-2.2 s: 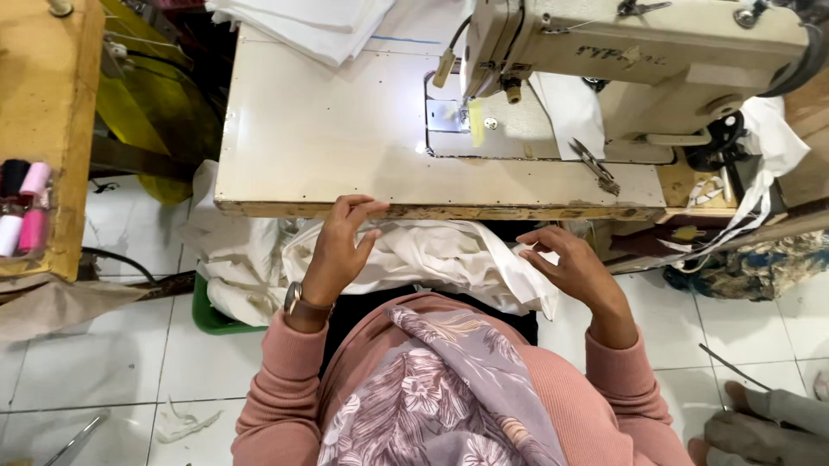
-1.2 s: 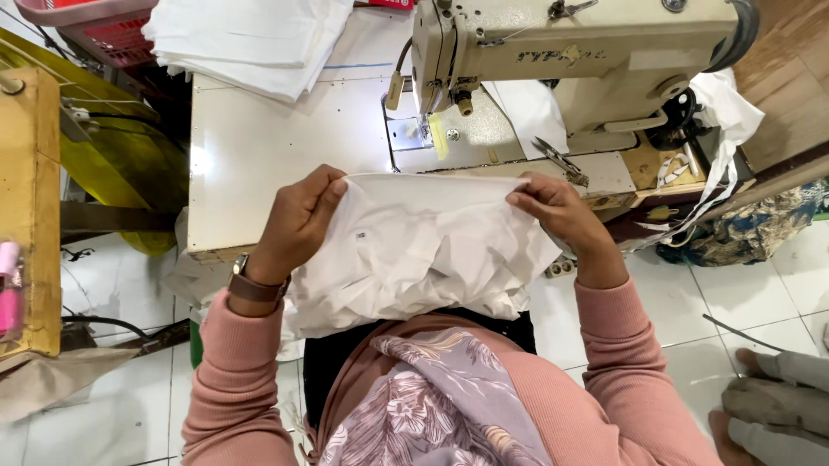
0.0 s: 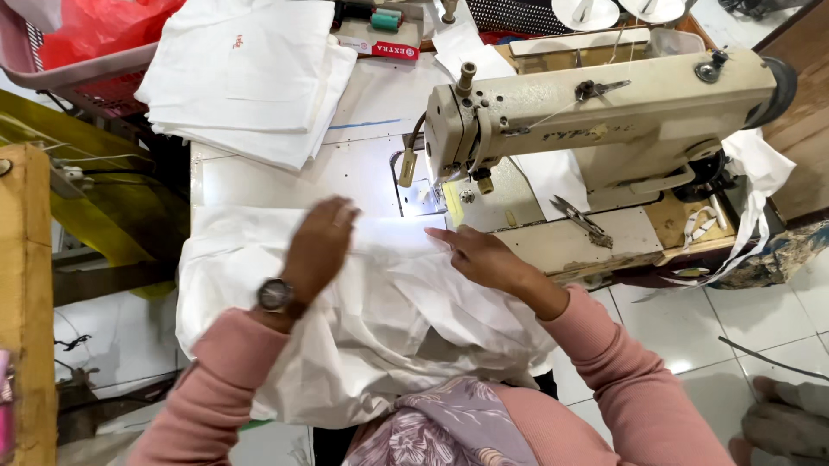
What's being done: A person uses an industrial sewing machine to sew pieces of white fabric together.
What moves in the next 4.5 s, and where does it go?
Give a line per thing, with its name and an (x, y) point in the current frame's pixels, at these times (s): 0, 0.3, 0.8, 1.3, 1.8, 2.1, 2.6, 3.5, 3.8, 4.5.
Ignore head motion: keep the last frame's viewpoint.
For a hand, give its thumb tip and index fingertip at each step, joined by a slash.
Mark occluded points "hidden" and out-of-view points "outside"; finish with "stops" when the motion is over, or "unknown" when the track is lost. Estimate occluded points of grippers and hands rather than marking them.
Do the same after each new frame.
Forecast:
white fabric garment: (369, 311) (374, 289) (388, 262) (388, 256) (368, 246) (360, 245) (349, 239) (343, 236) (343, 236) (347, 251)
left hand: (341, 222)/(344, 206) (421, 246)/(425, 214) (432, 225)/(435, 168) (336, 267)/(293, 238) (320, 180)/(321, 169) (441, 239)/(444, 229) (431, 220)/(436, 215) (449, 238)/(447, 207) (450, 238)/(449, 210) (458, 238)/(450, 208)
right hand: (458, 256)/(429, 236) (476, 224)/(452, 213) (487, 201)/(490, 184) (478, 209)/(461, 193) (496, 219)/(479, 208) (474, 212)/(458, 191) (473, 215)/(454, 204) (471, 222)/(450, 216) (469, 224)/(461, 212) (476, 224)/(485, 204)

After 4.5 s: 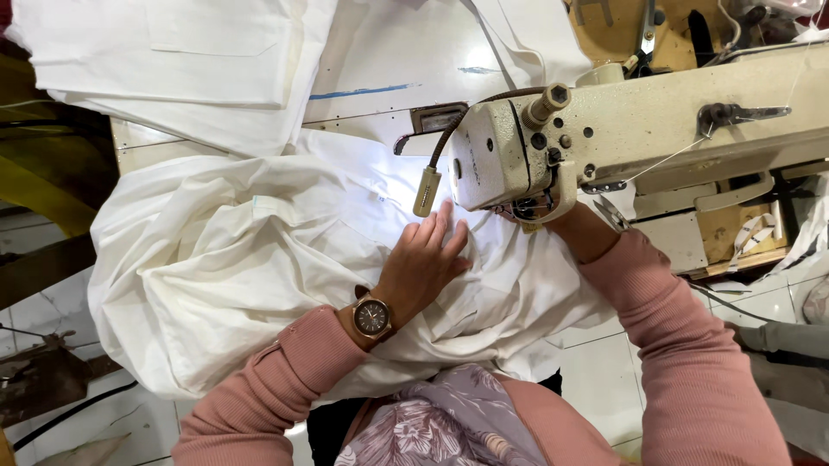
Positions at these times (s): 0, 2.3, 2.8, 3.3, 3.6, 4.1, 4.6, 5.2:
white fabric garment: (337, 265) (368, 254) (370, 253) (370, 257) (363, 261) (345, 262) stops

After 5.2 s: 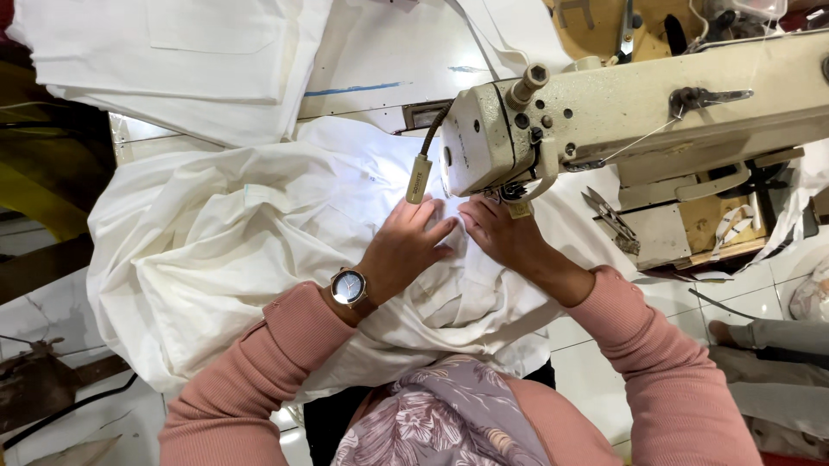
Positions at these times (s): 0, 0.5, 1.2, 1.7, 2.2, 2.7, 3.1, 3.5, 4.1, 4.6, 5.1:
right hand: (464, 216)/(463, 212) (467, 218)/(463, 216) (465, 220)/(458, 217) (463, 223)/(458, 218) (474, 217)/(490, 190) (514, 206)/(523, 190) (693, 198)/(708, 175) (693, 203)/(702, 175) (690, 218)/(695, 179) (470, 216)/(463, 206) (474, 222)/(454, 215)

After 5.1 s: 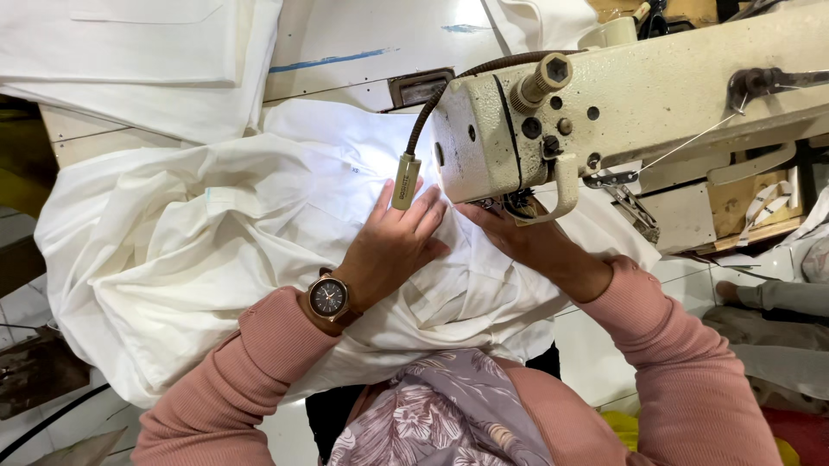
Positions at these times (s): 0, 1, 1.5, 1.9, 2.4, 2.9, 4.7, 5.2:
white fabric garment: (317, 249) (318, 240) (317, 235) (318, 231) (321, 232) (321, 232) (328, 249) (314, 272)
left hand: (451, 247)/(444, 202) (450, 236)/(449, 198) (445, 222)/(451, 189) (440, 222)/(450, 196) (436, 220)/(447, 198) (432, 202)/(446, 190) (445, 267)/(448, 262) (436, 317)/(439, 311)
right hand: (474, 215)/(450, 209) (473, 222)/(460, 206) (506, 210)/(498, 193) (476, 219)/(466, 195) (497, 223)/(491, 194) (693, 178)/(747, 157) unknown

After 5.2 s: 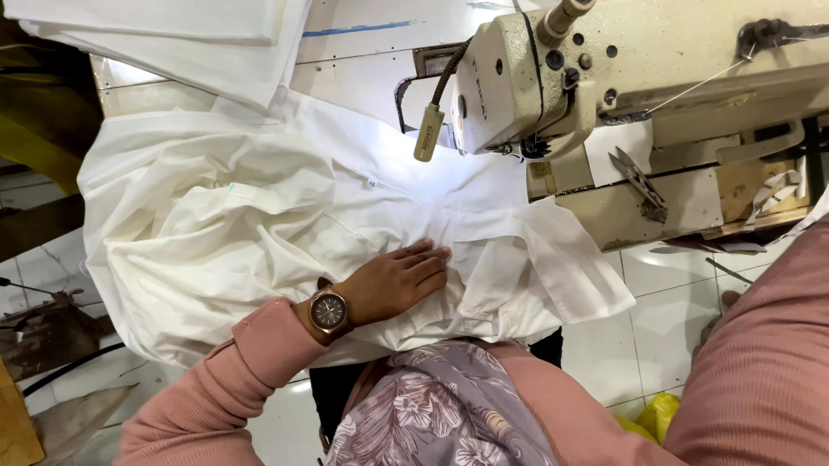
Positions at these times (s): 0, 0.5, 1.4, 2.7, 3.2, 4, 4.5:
white fabric garment: (326, 230) (328, 242) (311, 254) (308, 251) (305, 251) (321, 264) (331, 271)
metal thread snips: (640, 185) (640, 185) (496, 261) (495, 252) (478, 236) (510, 205) (532, 210)
left hand: (441, 280)/(444, 276) (436, 256)/(434, 250) (443, 239)/(439, 237) (455, 216)/(448, 216) (449, 212)/(442, 211) (419, 235)/(423, 228) (411, 212)/(415, 208)

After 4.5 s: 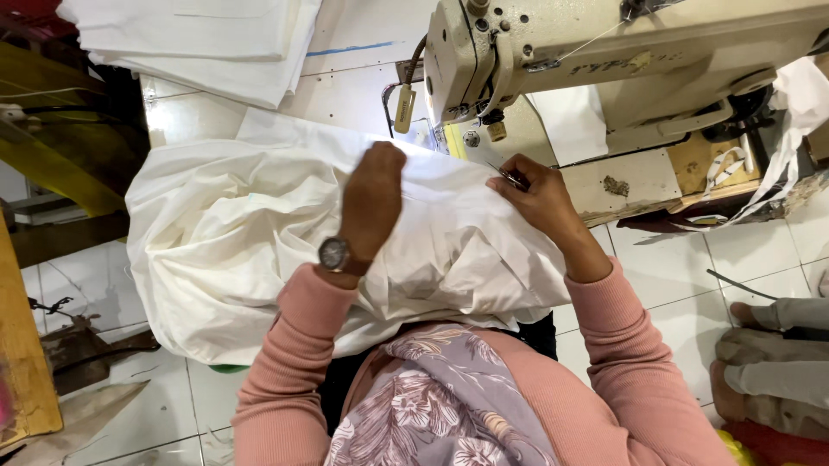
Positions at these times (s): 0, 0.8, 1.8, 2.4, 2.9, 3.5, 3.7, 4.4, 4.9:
white fabric garment: (337, 236) (309, 249) (297, 250) (297, 251) (293, 249) (289, 251) (287, 251) (290, 253) (295, 253)
metal thread snips: (513, 177) hidden (462, 266) (453, 269) (450, 268) (440, 269) (439, 270) (470, 276) (539, 218)
left hand: (405, 174)/(409, 172) (413, 262)/(400, 243) (400, 277)/(388, 239) (419, 276)/(408, 243) (425, 273)/(407, 246) (420, 271)/(404, 260) (419, 273)/(403, 263) (420, 278)/(405, 257) (397, 281)/(401, 254)
right hand: (492, 184)/(502, 178) (472, 276)/(452, 266) (452, 268)/(452, 258) (441, 273)/(442, 260) (444, 273)/(441, 257) (439, 272)/(435, 259) (436, 274)/(432, 260) (464, 275)/(456, 267) (507, 215)/(511, 217)

